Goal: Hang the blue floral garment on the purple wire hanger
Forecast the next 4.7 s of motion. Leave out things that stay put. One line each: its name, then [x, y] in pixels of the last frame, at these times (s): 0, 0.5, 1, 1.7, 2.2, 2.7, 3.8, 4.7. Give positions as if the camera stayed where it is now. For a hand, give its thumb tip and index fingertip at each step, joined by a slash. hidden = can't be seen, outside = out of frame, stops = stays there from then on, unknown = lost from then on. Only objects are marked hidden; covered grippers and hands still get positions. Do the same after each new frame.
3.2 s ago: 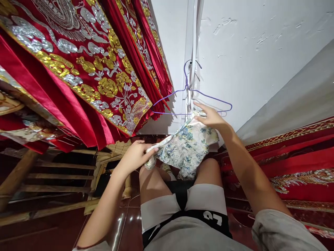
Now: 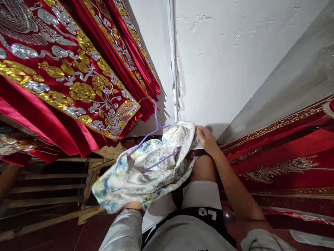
blue floral garment: [145, 169] [160, 158] [168, 128] [169, 133] [168, 133] [166, 133] [179, 125] [178, 130]
right hand: [195, 129]/[192, 132] [216, 130]/[213, 136] [224, 107]/[224, 112] [177, 154]/[180, 163] [180, 154]/[184, 163] [178, 156]/[184, 161] [175, 132]/[174, 138] [180, 121]/[178, 128]

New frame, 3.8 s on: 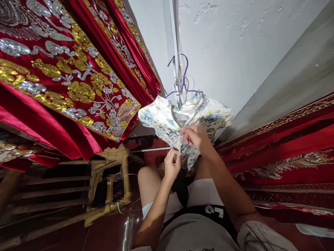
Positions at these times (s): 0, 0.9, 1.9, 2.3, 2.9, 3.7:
blue floral garment: [184, 124] [184, 129] [193, 135] [188, 162] [180, 147] [182, 136]
left hand: [180, 154]/[180, 158] [181, 111]/[180, 113] [162, 139]/[163, 141] [189, 148]/[190, 150] [160, 157]/[159, 165] [147, 123]/[150, 126]
right hand: [181, 131]/[180, 137] [184, 120]/[183, 127] [193, 154]/[197, 161] [184, 149]/[177, 154] [185, 116]/[181, 112] [202, 121]/[208, 123]

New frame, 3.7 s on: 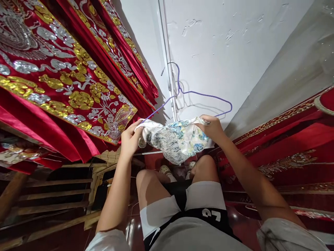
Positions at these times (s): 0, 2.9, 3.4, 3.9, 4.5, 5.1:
blue floral garment: [176, 138] hidden hidden [167, 139] [164, 137] [179, 128]
purple wire hanger: [183, 105] hidden hidden [164, 103] stops
right hand: [195, 123]/[201, 126] [220, 166]/[209, 154] [201, 158]/[192, 158] [180, 152]/[182, 161] [178, 156]/[182, 165] [179, 142]/[180, 151]

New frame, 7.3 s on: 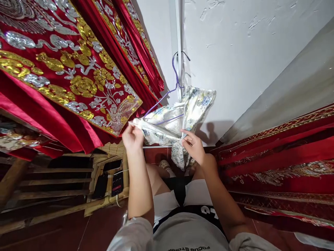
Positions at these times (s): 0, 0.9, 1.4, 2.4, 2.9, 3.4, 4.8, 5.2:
blue floral garment: [182, 124] [178, 168] [175, 145] [185, 132] [194, 132] [190, 134] [182, 125] [176, 130]
purple wire hanger: [176, 100] [176, 100] [176, 100] [176, 100] [176, 100] [176, 100] [195, 89] [184, 100]
right hand: [182, 141]/[180, 135] [177, 152]/[178, 155] [187, 113]/[184, 108] [224, 109]/[231, 96] [234, 106]/[242, 104] [237, 103]/[228, 111] [241, 103]/[233, 110] [232, 123]/[231, 124]

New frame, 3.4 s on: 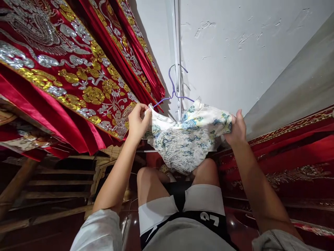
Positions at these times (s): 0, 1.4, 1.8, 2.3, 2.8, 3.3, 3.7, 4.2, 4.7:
blue floral garment: [187, 137] [180, 128] [175, 134] [172, 135] [180, 129] [180, 128] [182, 130] [171, 125] [193, 126]
purple wire hanger: [176, 105] [191, 95] [180, 106] stops
left hand: [149, 110]/[149, 110] [152, 139]/[160, 135] [165, 155]/[162, 146] [167, 155]/[161, 148] [182, 158]/[182, 163] [184, 145]/[184, 140] [178, 114]/[178, 115] [129, 111]/[132, 113] [164, 136]/[165, 134]
right hand: [231, 108]/[224, 115] [235, 108]/[228, 115] [227, 127]/[227, 128] [178, 153]/[180, 163] [183, 145]/[184, 152] [185, 111]/[184, 118] [182, 118]/[182, 126] [182, 136]/[184, 144] [194, 153]/[195, 162]

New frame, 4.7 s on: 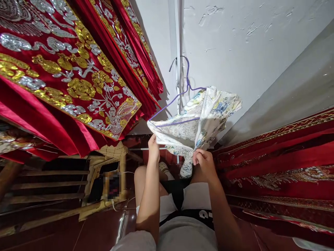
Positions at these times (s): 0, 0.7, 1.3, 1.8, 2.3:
blue floral garment: [194, 125] [182, 161] [184, 145] [176, 152] [179, 147]
left hand: [163, 135]/[164, 133] [183, 146]/[184, 148] [179, 158]/[174, 144] [162, 166]/[161, 160] [159, 156]/[156, 163]
right hand: [195, 154]/[196, 163] [179, 154]/[173, 154] [182, 129]/[189, 129] [183, 112]/[186, 118] [188, 111]/[189, 119]

